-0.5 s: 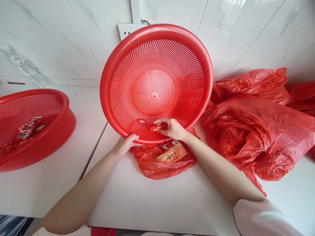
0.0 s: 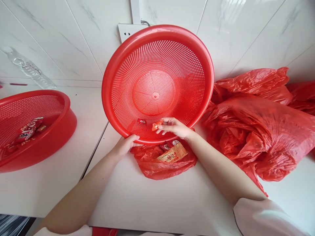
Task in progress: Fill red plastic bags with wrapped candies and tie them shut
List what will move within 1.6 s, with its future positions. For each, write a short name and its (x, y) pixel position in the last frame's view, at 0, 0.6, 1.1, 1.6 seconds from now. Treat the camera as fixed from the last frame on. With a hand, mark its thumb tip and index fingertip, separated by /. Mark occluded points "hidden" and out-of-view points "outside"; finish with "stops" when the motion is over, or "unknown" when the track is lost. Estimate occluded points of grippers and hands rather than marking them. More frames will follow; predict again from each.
orange-red wrapped candy: (157, 127) (161, 123) (158, 137) (159, 150)
right hand: (160, 128)/(157, 127) (161, 128)/(158, 121) (161, 139)/(154, 138) (150, 132)/(144, 123)

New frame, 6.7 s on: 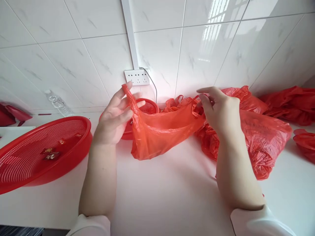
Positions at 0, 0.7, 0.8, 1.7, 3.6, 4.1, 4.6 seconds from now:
red plastic bag: (162, 131) (163, 143) (163, 144) (160, 143) (171, 143) (248, 153) outside
left hand: (132, 110)/(131, 87) (165, 116)/(171, 129) (163, 114)/(168, 126) (153, 117)/(156, 118) (142, 127)/(139, 122) (138, 125)/(135, 120) (141, 127)/(138, 123)
right hand: (204, 96)/(198, 92) (171, 119)/(163, 116) (176, 120)/(170, 118) (165, 116)/(162, 103) (171, 140)/(171, 136) unknown

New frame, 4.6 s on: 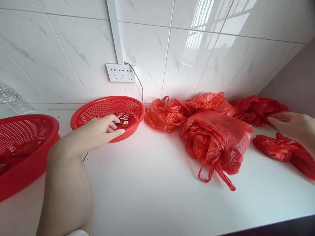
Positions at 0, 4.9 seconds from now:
left hand: (123, 131)/(120, 126) (109, 133)/(123, 135)
right hand: (257, 117)/(259, 116) (157, 164)/(145, 147)

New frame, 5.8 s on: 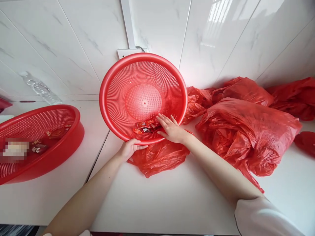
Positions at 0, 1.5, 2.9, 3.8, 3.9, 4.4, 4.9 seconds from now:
red plastic colander basket with sticker: (143, 99) (151, 98) (150, 99) (147, 100) (147, 100) (151, 100) (148, 100)
dark wrapped candy: (146, 130) (146, 130) (149, 133) (175, 148) stops
red and gold wrapped candy: hidden hidden hidden (155, 126) (155, 126) (158, 134) (151, 156)
right hand: (160, 131)/(157, 118) (159, 137)/(155, 132) (152, 140)/(149, 133) (170, 142)/(168, 142) (167, 134)/(164, 136) (157, 141)/(151, 134) (162, 133)/(157, 135)

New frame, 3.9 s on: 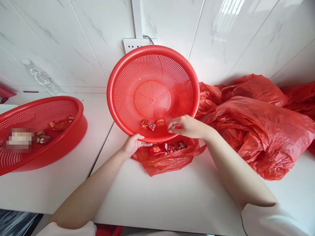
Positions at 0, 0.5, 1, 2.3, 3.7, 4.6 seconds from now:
red plastic colander basket: (38, 134) (38, 134) (38, 134) (38, 134) (38, 134) (21, 140)
red plastic colander basket with sticker: (153, 94) (157, 95) (154, 95) (155, 95) (135, 83) (195, 24)
red and gold wrapped candy: (160, 122) (162, 130) (155, 153) hidden hidden hidden
left hand: (144, 137)/(151, 134) (145, 137)/(152, 134) (144, 137)/(151, 135) (145, 137)/(153, 133) (135, 130)/(142, 126) (84, 128)/(75, 129)
right hand: (172, 131)/(169, 132) (161, 137)/(155, 130) (167, 130)/(162, 131) (166, 137)/(166, 138) (165, 136)/(158, 133) (209, 95)/(221, 82)

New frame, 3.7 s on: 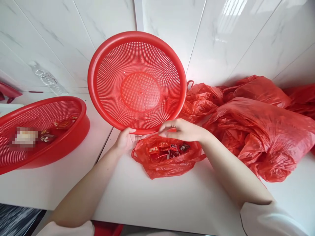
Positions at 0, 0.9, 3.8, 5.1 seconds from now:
red plastic colander basket: (41, 133) (28, 137) (122, 101) (122, 101)
red plastic colander basket with sticker: (137, 83) (195, 28) (11, 134) (11, 134)
red plastic bag: (167, 157) (167, 157) (167, 159) (168, 145)
left hand: (137, 130)/(144, 126) (87, 127)/(79, 128) (136, 143)/(127, 145) (166, 92)/(167, 109)
right hand: (165, 136)/(159, 133) (209, 96)/(221, 83) (206, 136)/(197, 125) (188, 104)/(184, 99)

